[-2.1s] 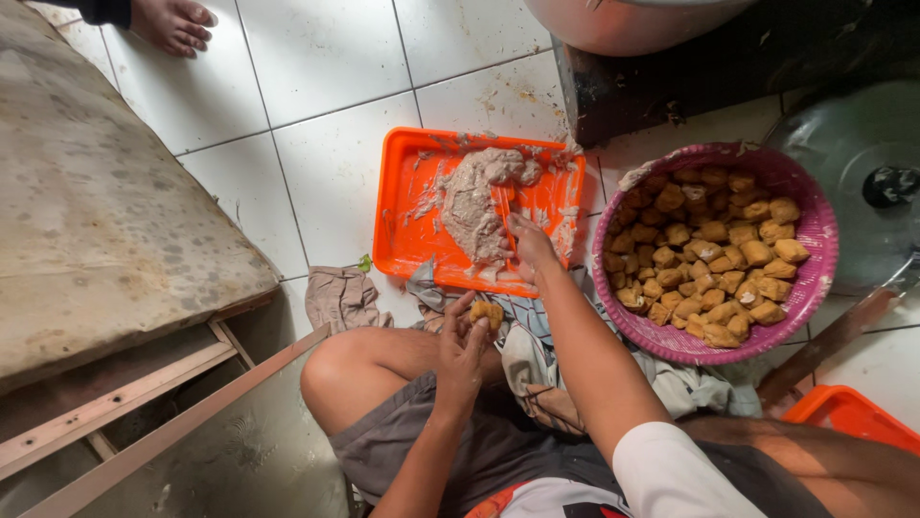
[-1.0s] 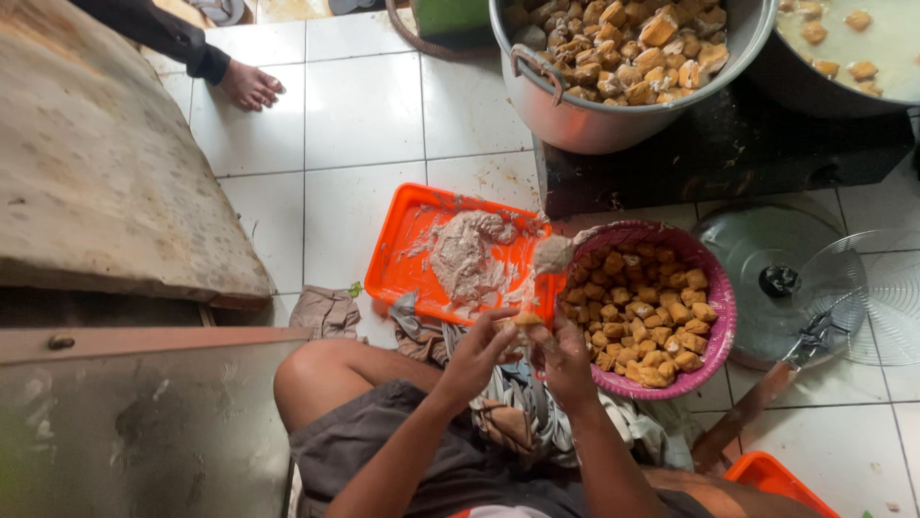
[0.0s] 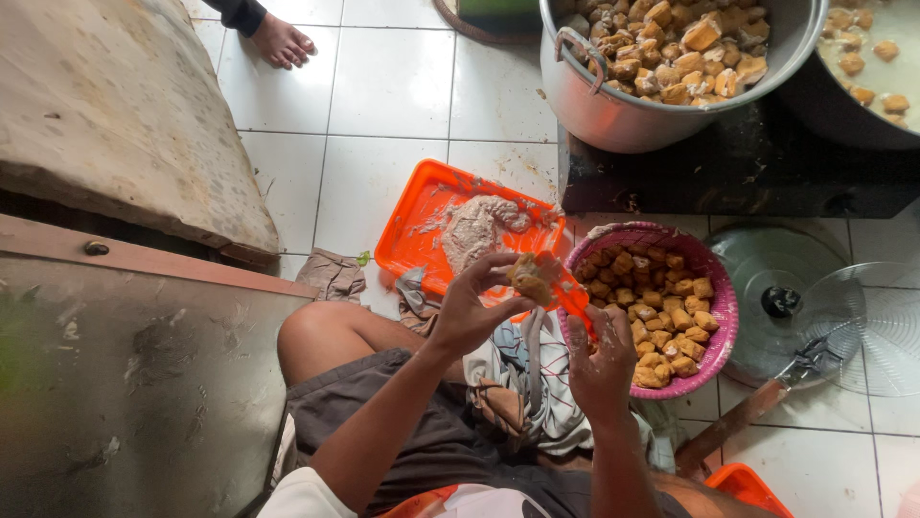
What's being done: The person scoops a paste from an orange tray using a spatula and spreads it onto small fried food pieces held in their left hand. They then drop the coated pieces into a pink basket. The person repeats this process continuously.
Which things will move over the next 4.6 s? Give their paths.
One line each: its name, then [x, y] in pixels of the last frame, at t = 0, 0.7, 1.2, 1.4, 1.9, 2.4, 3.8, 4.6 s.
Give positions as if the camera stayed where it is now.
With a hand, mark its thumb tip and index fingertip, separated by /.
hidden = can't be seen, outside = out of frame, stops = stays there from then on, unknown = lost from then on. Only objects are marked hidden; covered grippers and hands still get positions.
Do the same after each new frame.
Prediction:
orange plastic spatula: [569, 295] [537, 309] [554, 312] [644, 342] [720, 389] [717, 369] [670, 334] [689, 325]
fried tofu piece: [529, 279] [499, 254] [523, 261] [558, 291] hidden hidden hidden hidden
fried tofu piece: hidden hidden hidden hidden hidden hidden [633, 351] [614, 310]
left hand: [528, 302]/[522, 270] [487, 262]/[498, 242] [528, 278]/[528, 261] [565, 303]/[570, 300] [795, 186]/[798, 167] [591, 355]/[598, 345] [623, 349]/[625, 340] [601, 301]/[602, 306]
right hand: [572, 319]/[577, 308] [559, 338]/[565, 327] [572, 340]/[547, 349] [656, 360]/[625, 361] [726, 409]/[706, 392] [722, 391]/[683, 380] [617, 362]/[631, 348] [649, 347]/[637, 340]

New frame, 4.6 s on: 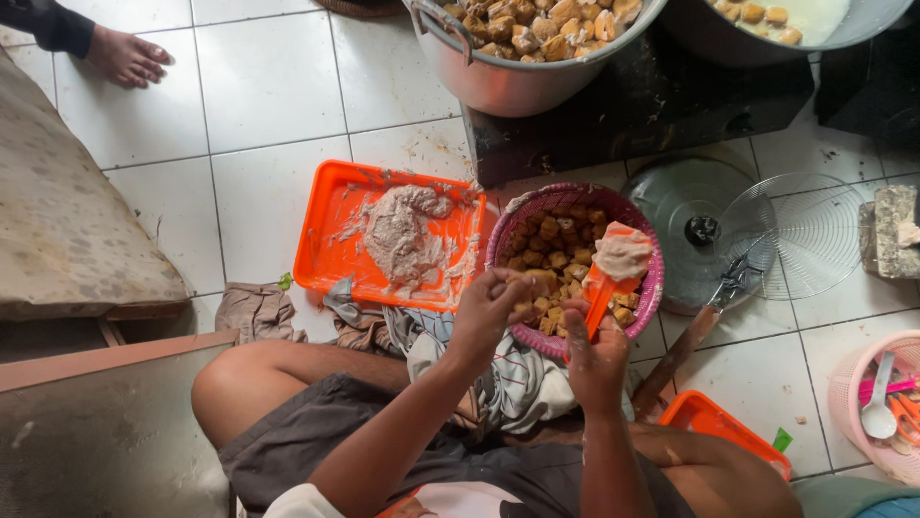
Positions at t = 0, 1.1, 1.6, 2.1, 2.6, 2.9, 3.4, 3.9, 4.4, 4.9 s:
orange plastic spatula: [607, 283] [578, 297] [557, 295] [642, 314] [655, 299] [654, 293] [611, 295] [455, 299] [430, 247] [470, 237]
fried tofu piece: [535, 285] [526, 264] [529, 272] [577, 229] hidden hidden hidden hidden hidden hidden
fried tofu piece: hidden hidden hidden hidden hidden hidden hidden [354, 301] [377, 307] [440, 288]
left hand: [520, 280]/[523, 283] [528, 284]/[526, 250] [521, 280]/[525, 256] [587, 229]/[586, 234] [607, 250]/[604, 234] [538, 319]/[539, 312] [550, 299]/[547, 286] [355, 295]/[345, 294] [375, 305]/[369, 300] [442, 288]/[442, 289]
right hand: [573, 315]/[563, 309] [586, 326]/[596, 319] [574, 324]/[550, 333] [645, 324]/[616, 323] [657, 316]/[625, 316] [661, 313]/[626, 314] [617, 320]/[585, 316] [437, 316]/[429, 313] [432, 252]/[421, 255] [444, 289]/[453, 279]

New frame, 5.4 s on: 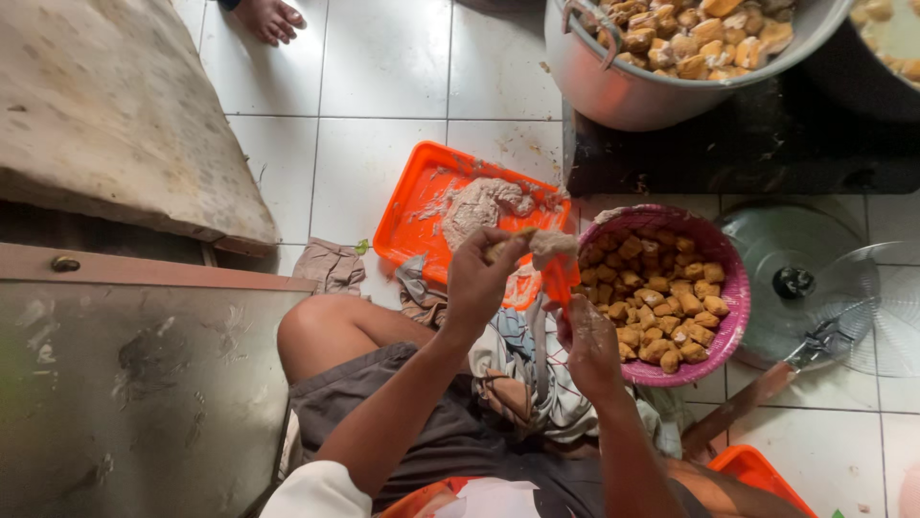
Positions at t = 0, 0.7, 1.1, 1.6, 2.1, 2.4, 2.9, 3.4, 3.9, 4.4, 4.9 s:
orange plastic spatula: [559, 273] [589, 290] [564, 302] [582, 303] [727, 347] [739, 349] [735, 344] [730, 333] [723, 317] [675, 309] [692, 326]
fried tofu piece: [512, 243] [543, 264] [529, 239] [595, 244] [725, 191] hidden hidden hidden hidden hidden hidden
fried tofu piece: hidden hidden hidden hidden hidden hidden hidden [664, 343] [653, 353] [652, 314] [661, 299]
left hand: [522, 242]/[517, 241] [551, 281]/[553, 256] [513, 245]/[524, 222] [597, 265]/[589, 236] [731, 198]/[729, 201] [796, 169]/[795, 152] [577, 325]/[584, 313] [660, 347]/[644, 339] [648, 346]/[645, 346] [655, 315]/[654, 308] [631, 300]/[647, 303]
right hand: [577, 298]/[547, 311] [598, 315]/[608, 303] [586, 329]/[598, 318] [596, 323]/[570, 334] [729, 371]/[694, 363] [740, 371]/[703, 364] [737, 372]/[696, 367] [658, 363]/[676, 349] [674, 354]/[669, 349] [678, 351]/[643, 342] [697, 364]/[689, 357]

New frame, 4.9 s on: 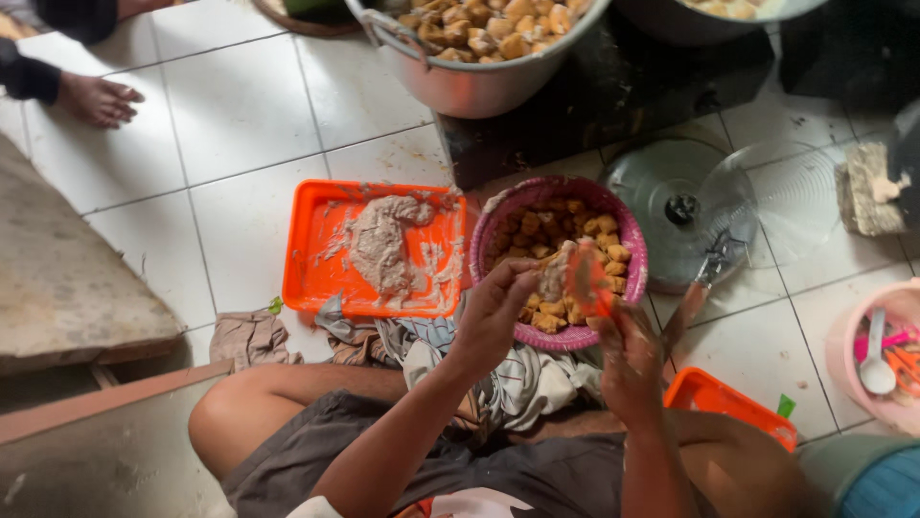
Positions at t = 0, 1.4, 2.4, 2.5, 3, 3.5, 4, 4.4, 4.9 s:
orange plastic spatula: [594, 288] [628, 303] [636, 290] [637, 289] [519, 266] [448, 252] [432, 236] [428, 253] [479, 272]
fried tofu piece: hidden hidden hidden hidden [480, 310] [393, 342] [400, 337] [406, 301] [462, 332]
left hand: [523, 283]/[541, 280] [564, 274]/[554, 259] [554, 338]/[549, 311] [557, 336]/[553, 316] [470, 309]/[484, 309] [381, 332]/[394, 334] [397, 333]/[405, 329] [394, 296]/[401, 300] [438, 319]/[451, 326]
right hand: [605, 323]/[601, 317] [636, 319]/[604, 323] [643, 308]/[610, 313] [648, 305]/[611, 312] [522, 293]/[512, 283] [438, 268]/[433, 268] [434, 245]/[431, 248] [419, 288]/[423, 277] [469, 320]/[467, 313]

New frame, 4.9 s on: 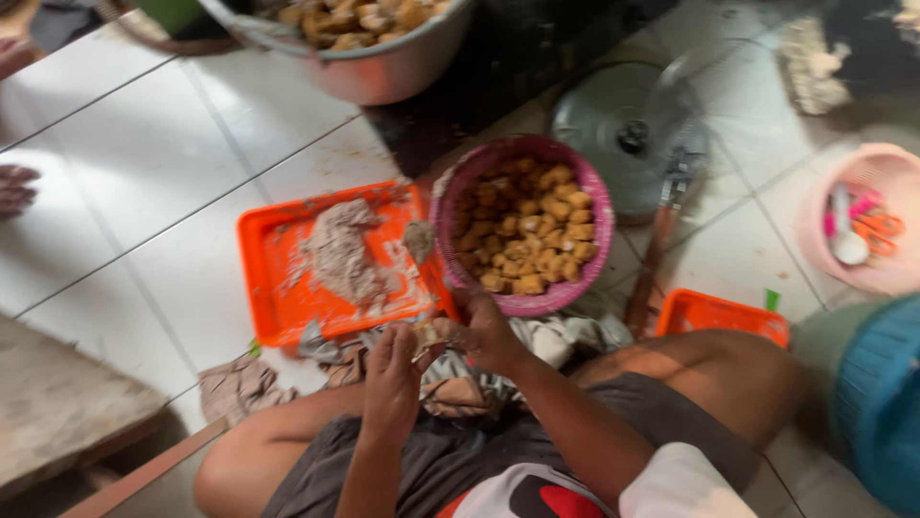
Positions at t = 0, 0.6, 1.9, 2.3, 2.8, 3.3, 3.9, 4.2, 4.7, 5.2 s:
orange plastic spatula: [430, 270] [463, 285] [472, 279] [495, 281] [615, 241] [600, 237] [572, 245] [554, 244] [540, 242] [516, 258]
fried tofu piece: [433, 335] [408, 277] [418, 281] [388, 235] [511, 94] hidden hidden hidden hidden hidden
fried tofu piece: hidden hidden hidden hidden hidden hidden [484, 268] [513, 278] [504, 297] [492, 262]
left hand: [405, 330]/[420, 332] [400, 289]/[408, 280] [427, 282]/[411, 266] [401, 248]/[396, 237] [521, 85]/[523, 94] [509, 273]/[494, 239] [502, 269]/[486, 257] [516, 313]/[502, 290] [495, 292]/[498, 289] [488, 270]/[485, 263]
right hand: [434, 323]/[431, 315] [490, 301]/[476, 324] [509, 298]/[499, 296] [526, 294]/[504, 331] [629, 261]/[594, 285] [616, 256]/[585, 277] [554, 286]/[555, 297] [513, 295]/[522, 277] [522, 292]/[518, 290] [539, 284]/[524, 304]

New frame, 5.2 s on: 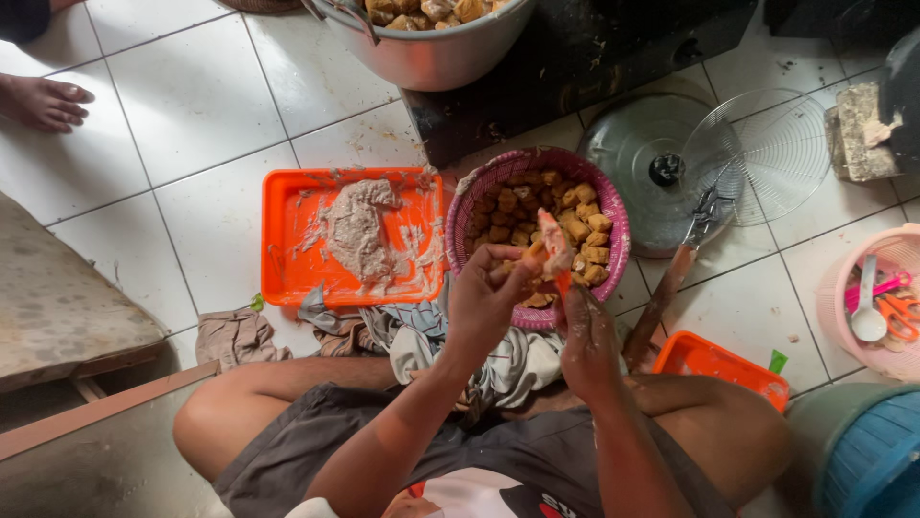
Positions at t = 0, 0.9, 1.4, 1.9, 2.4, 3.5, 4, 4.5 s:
orange plastic spatula: [558, 259] [590, 277] [534, 284] [609, 287] [627, 270] [417, 236] [413, 223] [412, 219]
fried tofu piece: [533, 258] [516, 259] [507, 250] [573, 149] hidden hidden hidden hidden
left hand: [528, 265]/[525, 258] [505, 270]/[504, 234] [514, 274]/[494, 239] [586, 148]/[587, 153] [550, 250]/[531, 220] [393, 339]/[411, 332] [393, 345]/[411, 343] [395, 344]/[413, 340]
right hand: [577, 290]/[555, 307] [612, 308]/[620, 292] [563, 300]/[547, 313] [619, 304]/[593, 310] [634, 291]/[597, 300] [417, 242]/[409, 244] [415, 231]/[405, 234] [419, 235]/[410, 241]

